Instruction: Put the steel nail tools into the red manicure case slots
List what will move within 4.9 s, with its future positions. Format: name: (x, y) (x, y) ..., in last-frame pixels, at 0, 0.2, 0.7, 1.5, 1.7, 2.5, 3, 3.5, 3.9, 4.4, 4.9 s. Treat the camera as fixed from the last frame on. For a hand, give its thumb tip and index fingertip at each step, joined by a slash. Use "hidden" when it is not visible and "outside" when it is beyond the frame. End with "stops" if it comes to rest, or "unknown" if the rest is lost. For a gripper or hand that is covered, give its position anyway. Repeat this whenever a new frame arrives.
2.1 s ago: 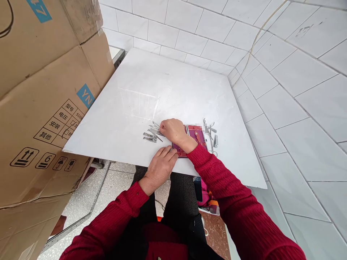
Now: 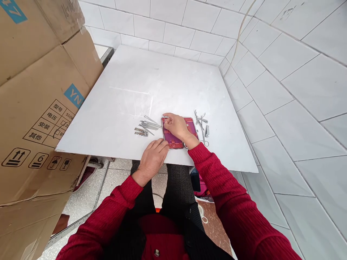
slim steel nail tool: (164, 123) (164, 124) (164, 125) (164, 130) stops
right hand: (167, 124)/(162, 116) (167, 122)/(161, 119) (168, 121)/(163, 119) (169, 126)/(163, 124) (172, 123)/(166, 121) (174, 130)/(168, 128) (169, 128)/(164, 128) (151, 128)/(151, 131) (152, 127)/(151, 131) (149, 126)/(148, 129) (151, 126)/(152, 126)

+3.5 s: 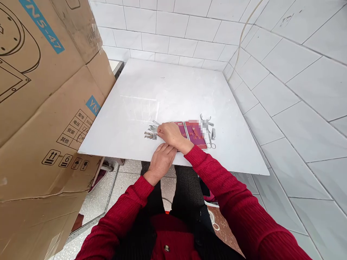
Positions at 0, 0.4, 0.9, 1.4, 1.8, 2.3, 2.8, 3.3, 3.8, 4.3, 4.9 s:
slim steel nail tool: hidden hidden hidden (156, 124) (158, 123) (169, 124) (174, 123) (173, 126) (174, 128) (173, 130) hidden
right hand: (160, 132)/(160, 134) (161, 130)/(160, 134) (158, 129)/(157, 132) (160, 129)/(160, 129) (163, 128)/(160, 128) (172, 126)/(166, 122) (175, 125)/(173, 116) (175, 125)/(171, 119) (177, 123)/(170, 122) (177, 126)/(171, 124) (158, 130)/(158, 131)

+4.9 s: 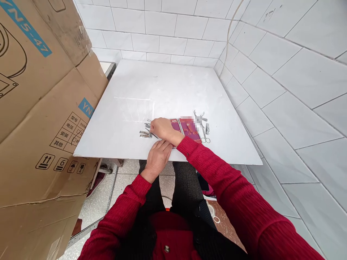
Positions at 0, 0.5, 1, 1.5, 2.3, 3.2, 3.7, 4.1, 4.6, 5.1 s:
slim pointed steel nail tool: (152, 134) (150, 131) (171, 121) (170, 123) (170, 128) (172, 133) (171, 132) (171, 132) (171, 133) hidden
right hand: (153, 129)/(153, 130) (152, 132)/(151, 131) (170, 120)/(171, 119) (169, 121)/(167, 116) (171, 122)/(165, 123) (179, 137)/(171, 137) (177, 136)/(169, 137) (174, 138)/(166, 138) (176, 138)/(167, 138) (167, 133)/(162, 133)

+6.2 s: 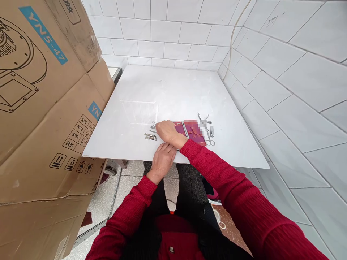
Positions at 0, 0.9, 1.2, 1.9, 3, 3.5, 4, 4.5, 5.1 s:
flat steel nail tool: hidden hidden (154, 125) (179, 125) (175, 125) (175, 128) stops
right hand: (160, 129)/(160, 132) (160, 131)/(157, 131) (159, 129)/(154, 128) (181, 125)/(178, 118) (176, 120)/(174, 117) (179, 123)/(174, 121) (179, 124)/(173, 124) (178, 124)/(174, 126) (180, 125)/(177, 127)

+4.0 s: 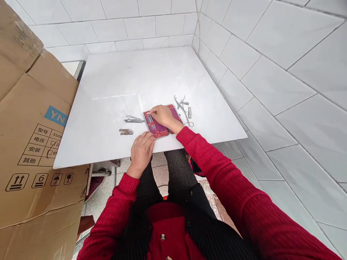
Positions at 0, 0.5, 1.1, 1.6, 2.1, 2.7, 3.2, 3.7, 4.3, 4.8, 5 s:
thin steel nail pick: hidden hidden hidden hidden hidden (131, 116) (151, 108) (151, 109) (151, 114) (153, 117) (152, 119)
right hand: (153, 113)/(148, 115) (151, 115)/(148, 117) (153, 114)/(152, 117) (142, 120)/(140, 123) (137, 115)/(136, 117) (135, 118)/(135, 118) (152, 113)/(148, 105) (153, 112)/(147, 106) (153, 112)/(148, 110) (154, 112)/(150, 115) (154, 113)/(150, 115)

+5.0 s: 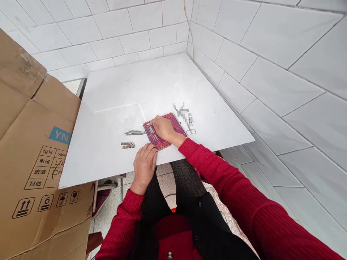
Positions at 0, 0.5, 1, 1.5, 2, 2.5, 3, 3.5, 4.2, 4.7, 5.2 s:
thin steel nail pick: hidden hidden (131, 129) (151, 117) (153, 124) (154, 127) (155, 130) hidden hidden hidden hidden
right hand: (155, 123)/(150, 126) (141, 128)/(141, 132) (137, 129)/(135, 130) (153, 122)/(147, 113) (155, 124)/(149, 119) (156, 125)/(150, 125) (156, 126)/(151, 127) (147, 127)/(146, 130) (140, 133)/(140, 137) (137, 136)/(137, 136) (137, 136)/(137, 139)

